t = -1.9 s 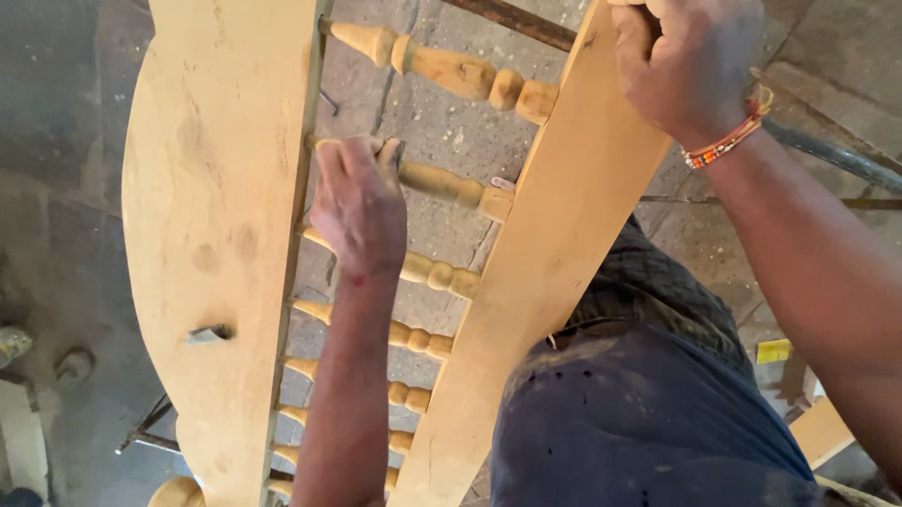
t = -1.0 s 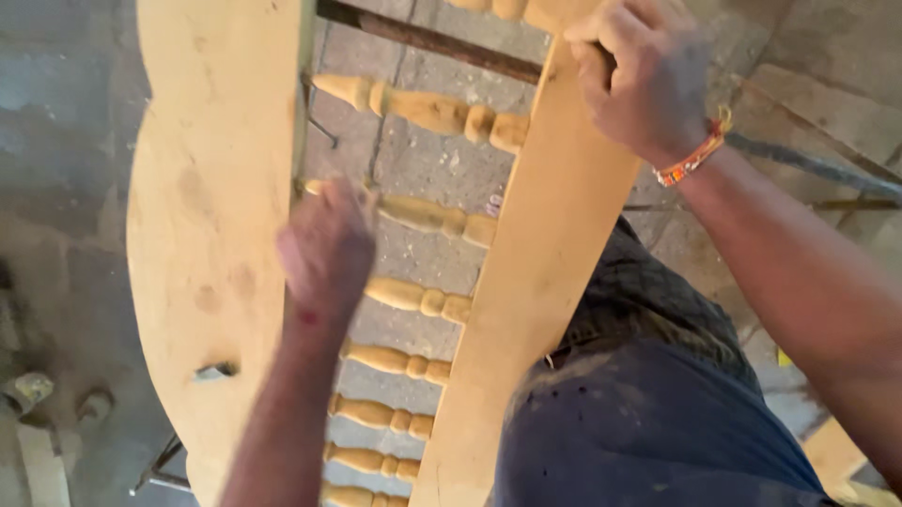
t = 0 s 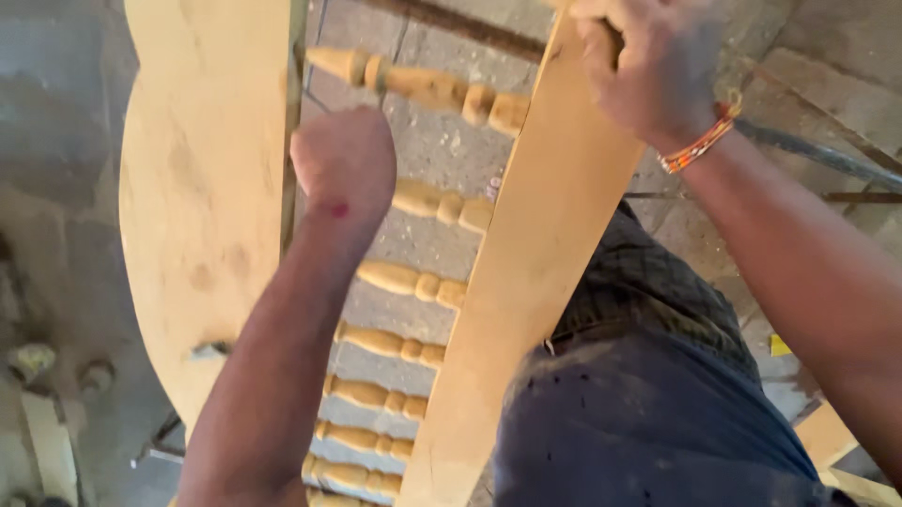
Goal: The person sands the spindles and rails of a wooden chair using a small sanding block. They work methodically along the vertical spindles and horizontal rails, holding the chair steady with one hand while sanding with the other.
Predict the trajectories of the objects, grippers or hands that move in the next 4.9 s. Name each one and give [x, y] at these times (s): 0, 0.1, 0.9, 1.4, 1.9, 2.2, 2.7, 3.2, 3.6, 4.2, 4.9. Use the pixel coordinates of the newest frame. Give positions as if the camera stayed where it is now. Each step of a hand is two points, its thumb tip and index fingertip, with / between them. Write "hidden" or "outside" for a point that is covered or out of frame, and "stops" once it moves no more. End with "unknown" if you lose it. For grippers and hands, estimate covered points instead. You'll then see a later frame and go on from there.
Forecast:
dark folded piece of sandpaper: hidden hidden [362, 158] hidden hidden hidden [383, 146] [417, 155] [442, 162] [385, 138] hidden
left hand: [361, 139]/[361, 147] [359, 150]/[353, 154] [378, 157]/[357, 162] [401, 164]/[397, 161] [382, 152]/[378, 155] [403, 167]/[394, 163] [396, 146]/[383, 152] [373, 148]/[374, 147] [421, 157]/[410, 154] [405, 148]/[390, 158] [410, 121]/[399, 131]
right hand: [592, 11]/[583, 18] [600, 12]/[582, 16] [598, 21]/[583, 19] [598, 25]/[585, 18] [598, 20]/[586, 17] [599, 20]/[584, 16] [603, 22]/[590, 23] [600, 16]/[597, 18] [606, 11]/[601, 13] outside outside

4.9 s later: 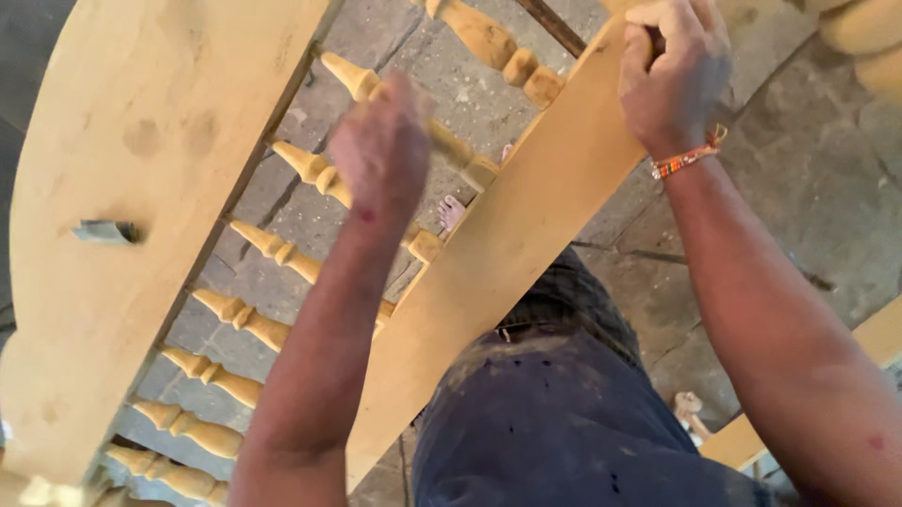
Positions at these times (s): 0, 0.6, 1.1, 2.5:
dark folded piece of sandpaper: hidden hidden [429, 84] [461, 183]
left hand: [430, 114]/[418, 120] [448, 108]/[434, 117] [441, 101]/[421, 105] [441, 168]/[452, 179]
right hand: [656, 46]/[650, 37] [658, 49]/[655, 41] [663, 46]/[665, 34] [473, 214]/[453, 179]

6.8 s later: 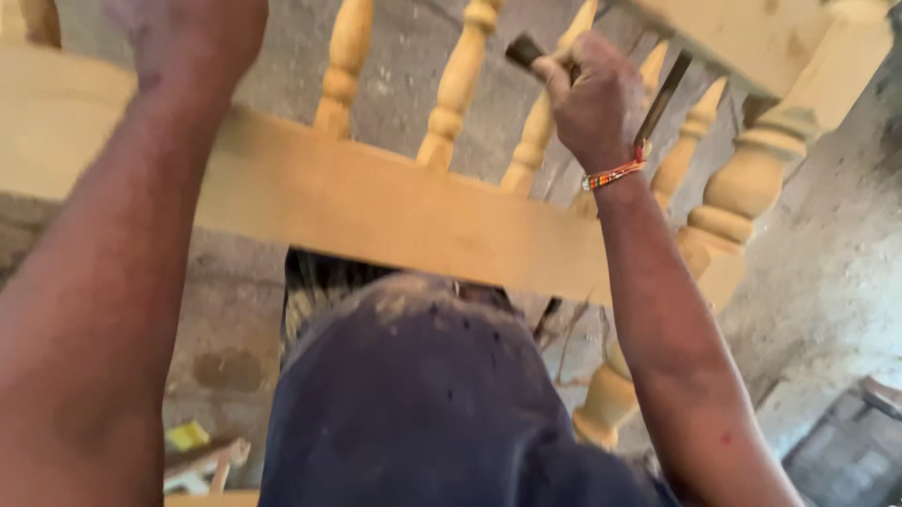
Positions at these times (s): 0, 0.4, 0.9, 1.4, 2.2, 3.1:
dark folded piece of sandpaper: [536, 58] [519, 54] [549, 94] [537, 91] [516, 78] [480, 158]
left hand: outside outside outside outside outside/[202, 3] outside
right hand: [525, 81]/[550, 89] [527, 78]/[554, 91] [552, 102]/[581, 99] [554, 100]/[571, 100] [521, 96]/[546, 103] [497, 168]/[515, 169]

